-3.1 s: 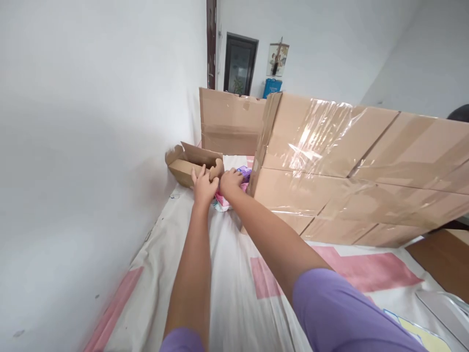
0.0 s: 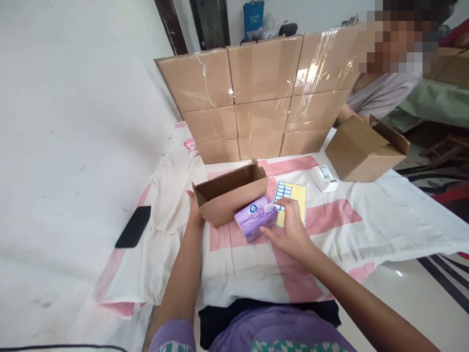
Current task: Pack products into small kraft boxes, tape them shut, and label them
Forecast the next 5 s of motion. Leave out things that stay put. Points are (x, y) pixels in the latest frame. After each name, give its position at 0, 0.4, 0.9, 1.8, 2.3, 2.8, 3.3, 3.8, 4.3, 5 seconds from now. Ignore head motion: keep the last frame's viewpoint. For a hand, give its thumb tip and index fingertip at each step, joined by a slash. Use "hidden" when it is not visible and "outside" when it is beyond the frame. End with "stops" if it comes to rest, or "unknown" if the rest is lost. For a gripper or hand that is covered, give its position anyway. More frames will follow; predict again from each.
small kraft cardboard box: (230, 195) (233, 194) (234, 196) (235, 195) (234, 195) (231, 200) (229, 200) (235, 208) (235, 208) (232, 210)
purple tissue pack: (256, 217) (258, 224) (267, 252) (256, 236) (254, 237) (248, 232) (280, 239) (243, 192) (222, 200) (233, 207)
right hand: (263, 227)/(272, 208) (263, 232)/(262, 205) (274, 271)/(273, 250) (259, 247)/(251, 221) (265, 257)/(256, 255) (246, 245)/(246, 210) (278, 246)/(273, 191) (255, 191)/(225, 151) (239, 213)/(205, 194) (247, 209)/(227, 211)

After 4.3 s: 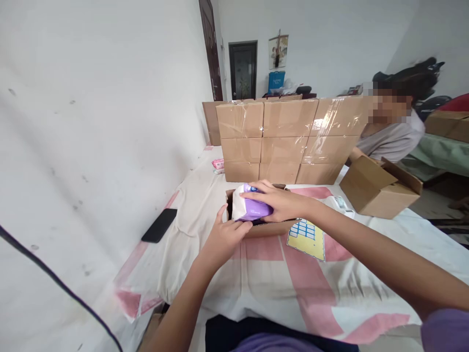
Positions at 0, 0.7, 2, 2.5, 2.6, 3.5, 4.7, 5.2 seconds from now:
small kraft cardboard box: (259, 214) (258, 213) (266, 225) stops
purple tissue pack: (251, 203) (254, 217) hidden hidden hidden hidden hidden hidden
left hand: (237, 228)/(249, 228) (247, 236)/(254, 240) (242, 214)/(234, 202) (236, 214)/(231, 196) (237, 216)/(239, 202) (277, 233)/(271, 208) stops
right hand: (263, 218)/(239, 196) (267, 220)/(248, 219) (298, 221)/(294, 232) (291, 219)/(289, 200) (292, 220)/(285, 208) (352, 197)/(351, 197) (347, 203)/(344, 205) (349, 206)/(346, 207)

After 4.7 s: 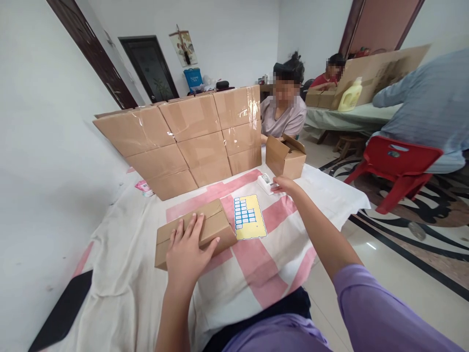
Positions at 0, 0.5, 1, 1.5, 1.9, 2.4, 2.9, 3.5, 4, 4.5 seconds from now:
strip of clear tape: hidden hidden hidden hidden hidden hidden (273, 192) (266, 189) (221, 207) (195, 222)
left hand: (214, 236)/(202, 215) (214, 237)/(202, 216) (214, 237)/(202, 216) (214, 237)/(202, 218) (213, 238)/(201, 218) (214, 237)/(202, 218) (213, 237)/(201, 218) (214, 236)/(202, 217) (216, 235)/(203, 217) (194, 222)/(198, 232)

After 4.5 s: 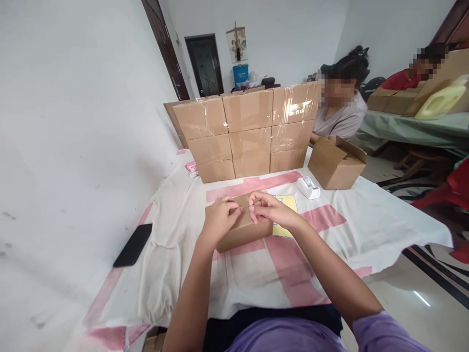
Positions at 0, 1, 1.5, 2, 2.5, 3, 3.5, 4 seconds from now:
left hand: (242, 206)/(243, 216) (235, 203)/(234, 207) (236, 206)/(236, 208) (233, 207)/(232, 209) (242, 209)/(234, 210) (244, 211)/(235, 208) (245, 216)/(235, 208) (245, 206)/(234, 208)
right hand: (249, 210)/(252, 208) (247, 204)/(239, 197) (245, 213)/(237, 209) (247, 211)/(237, 205) stops

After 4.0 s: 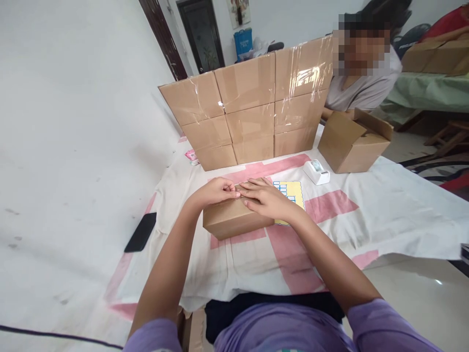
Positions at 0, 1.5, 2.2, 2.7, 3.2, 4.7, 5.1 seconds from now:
yellow sheet of blue-bordered labels: (289, 198) (289, 198) (289, 198) (290, 202) (288, 204) (300, 197) (299, 197)
left hand: (242, 196)/(231, 198) (240, 193)/(229, 193) (232, 193)/(228, 195) (288, 224)/(285, 223) (316, 255)/(311, 230) (299, 203)/(296, 209) (296, 202)/(297, 209)
right hand: (246, 200)/(233, 194) (246, 200)/(235, 189) (277, 180)/(267, 179) (297, 185)/(297, 180) (298, 187)/(304, 183) (302, 201)/(292, 193) (303, 200)/(293, 190)

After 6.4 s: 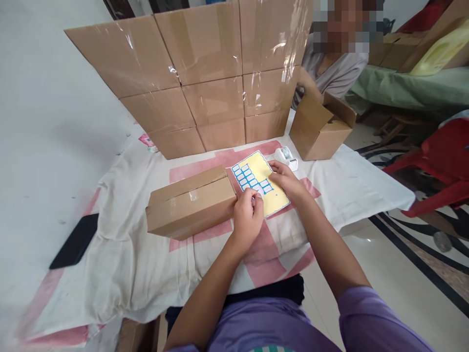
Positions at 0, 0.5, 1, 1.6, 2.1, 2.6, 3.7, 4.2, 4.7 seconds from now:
blue-bordered label sticker: (256, 194) (253, 192) (256, 207) (232, 183) (228, 168) (233, 169) (237, 171) (246, 172) (235, 196)
left hand: (258, 195)/(259, 201) (251, 196)/(253, 203) (254, 204)/(252, 209) (171, 188)/(172, 170) (181, 186)/(190, 186) (189, 201)/(194, 201) (204, 214)/(198, 208) (200, 215)/(195, 210) (193, 215)/(189, 210)
right hand: (269, 178)/(264, 168) (257, 191)/(251, 184) (257, 183)/(254, 183) (231, 187)/(230, 183) (216, 183)/(228, 166) (219, 181)/(231, 167) (221, 180)/(235, 171) (243, 173)/(248, 173) (232, 197)/(236, 196)

